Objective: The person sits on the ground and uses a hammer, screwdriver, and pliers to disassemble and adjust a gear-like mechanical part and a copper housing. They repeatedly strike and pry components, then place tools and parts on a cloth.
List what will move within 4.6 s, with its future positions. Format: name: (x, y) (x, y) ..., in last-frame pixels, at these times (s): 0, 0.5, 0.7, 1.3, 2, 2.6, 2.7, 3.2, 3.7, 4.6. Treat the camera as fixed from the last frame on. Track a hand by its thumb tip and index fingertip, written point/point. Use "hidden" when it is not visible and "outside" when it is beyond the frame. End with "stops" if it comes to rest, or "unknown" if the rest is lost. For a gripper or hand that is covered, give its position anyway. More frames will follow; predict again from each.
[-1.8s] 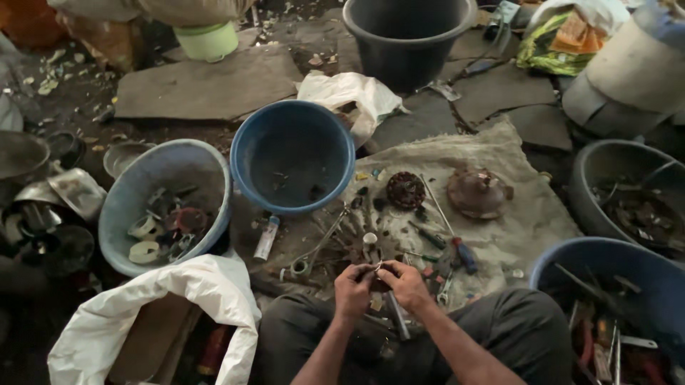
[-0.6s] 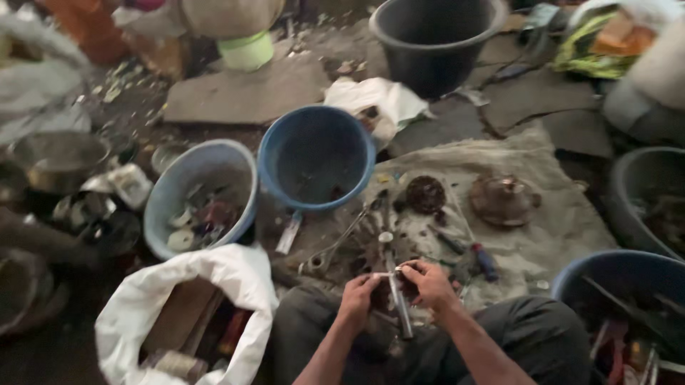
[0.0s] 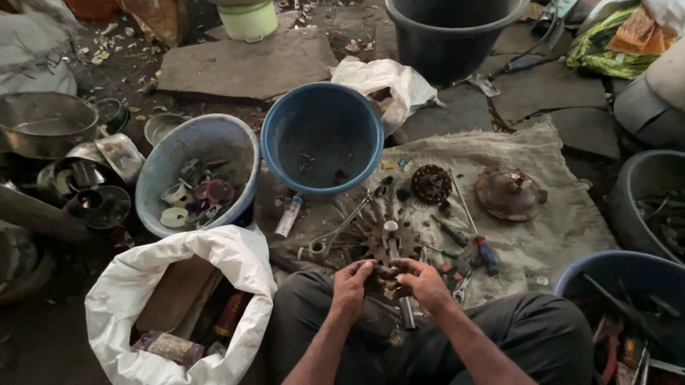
metal-handled hammer: (397, 269) (397, 269) (397, 269) (397, 269) (397, 269) (406, 262) (403, 252) (399, 251) (404, 264) (397, 258)
small dark motor part with copper wire: (384, 279) (386, 281) (386, 282) (383, 281) (385, 281) (364, 256) (365, 255) (364, 252) (363, 253) (384, 278)
left hand: (368, 263)/(375, 262) (371, 264)/(377, 266) (371, 262)/(376, 267) (365, 260)/(377, 269) (368, 264)/(375, 271) (361, 244)/(360, 250) (361, 244)/(360, 249) (356, 244)/(356, 251) (362, 245)/(368, 251) (387, 271)/(390, 266)
right hand: (400, 276)/(391, 264) (400, 266)/(393, 272) (401, 263)/(395, 273) (398, 263)/(392, 275) (405, 258)/(391, 272) (400, 273)/(411, 269) (404, 273)/(415, 266) (400, 271)/(407, 267) (403, 268)/(414, 259) (499, 283)/(489, 275)

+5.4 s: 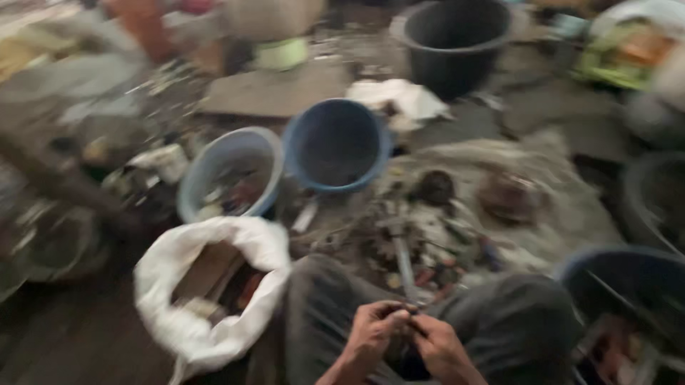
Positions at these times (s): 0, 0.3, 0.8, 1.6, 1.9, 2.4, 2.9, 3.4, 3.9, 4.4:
small dark motor part with copper wire: (402, 325) (391, 327) (387, 301) (395, 276) (351, 245) hidden hidden hidden hidden hidden
coiled metal heating element: (349, 234) (349, 234) (349, 234) (349, 234) (349, 234) (351, 235) (360, 226) (399, 261) (403, 281) (369, 296)
red-handled pliers: (447, 284) (442, 284) (442, 284) (442, 284) (442, 284) (437, 278) (433, 273) (428, 267) (432, 271) (449, 269)
left hand: (405, 308)/(412, 311) (385, 316)/(394, 311) (380, 280)/(383, 280) (376, 276)/(377, 271) (351, 241)/(353, 235) (347, 241)/(341, 235) (357, 229)/(351, 236) (387, 275)/(385, 284) (415, 255)/(407, 263) (348, 229)/(354, 237)
right hand: (410, 329)/(404, 324) (402, 329)/(397, 329) (393, 300)/(387, 294) (418, 274)/(414, 265) (428, 294)/(423, 284) (429, 278)/(432, 271) (418, 254)/(422, 248) (439, 242)/(437, 237) (441, 242)/(434, 247) (462, 246)/(453, 250)

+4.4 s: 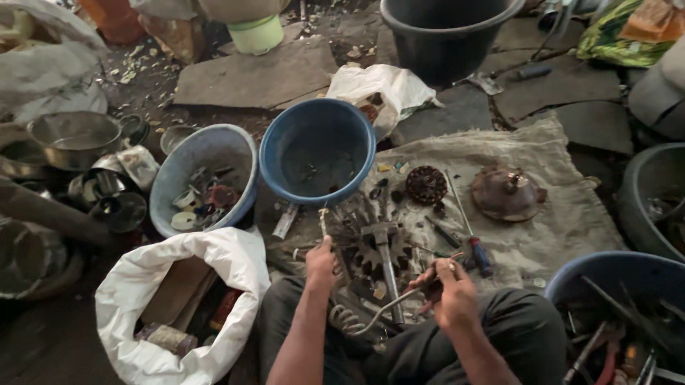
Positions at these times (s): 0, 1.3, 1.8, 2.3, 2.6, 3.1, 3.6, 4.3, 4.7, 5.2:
metal-handled hammer: (387, 268) hidden hidden hidden hidden (390, 274) (416, 273) (387, 252) (380, 261) (380, 257)
coiled metal heating element: (348, 315) hidden hidden hidden (424, 281) (323, 265) stops
left hand: (326, 239)/(332, 247) (434, 261)/(438, 256) (564, 287)/(566, 282) (520, 287)/(524, 282) (419, 290)/(426, 281) (351, 259)/(351, 256) (354, 260)/(353, 261) (354, 264)/(354, 263) (355, 261)/(356, 262) (396, 301)/(400, 294)
right hand: (443, 261)/(434, 267) (469, 275)/(460, 272) unknown

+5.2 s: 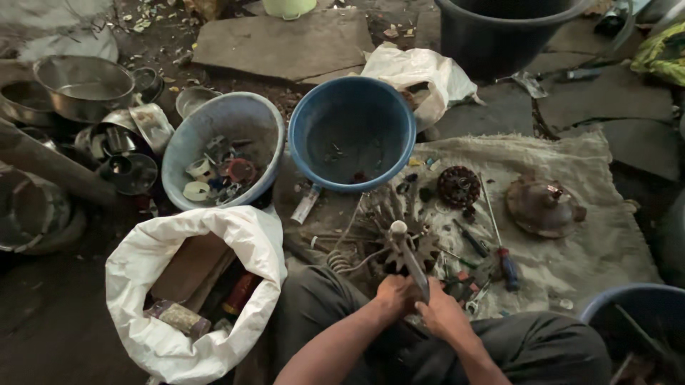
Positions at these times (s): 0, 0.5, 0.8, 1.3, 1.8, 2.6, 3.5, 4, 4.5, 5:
metal-handled hammer: (411, 262) (414, 262) (417, 261) (417, 261) (421, 260) (424, 267) (428, 265) (465, 242) (448, 248) (458, 252)
left hand: (413, 303)/(416, 296) (410, 303)/(414, 294) (374, 245)/(367, 235) (416, 304)/(417, 297) (375, 265)/(371, 258) (375, 211)/(378, 217) (394, 219)/(392, 226) (408, 227)/(407, 228) (397, 226)/(396, 227) (404, 238)/(404, 231)
right hand: (418, 304)/(429, 277) (415, 304)/(424, 283) (414, 300)/(423, 281) (415, 300)/(424, 282) (419, 293)/(426, 279) (420, 301)/(431, 284) (421, 291)/(425, 288) (453, 280)/(460, 264) (443, 284)/(442, 278) (447, 287)/(449, 272)

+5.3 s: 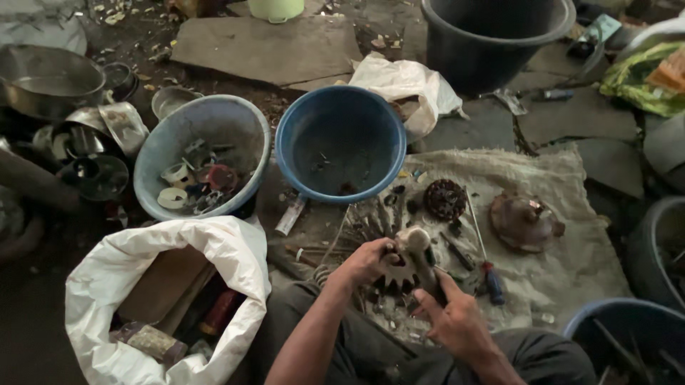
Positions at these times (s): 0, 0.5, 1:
metal-handled hammer: (424, 267) (417, 246) (425, 240)
right hand: (420, 287)/(429, 268) (412, 271)/(423, 250) (422, 268)/(428, 246)

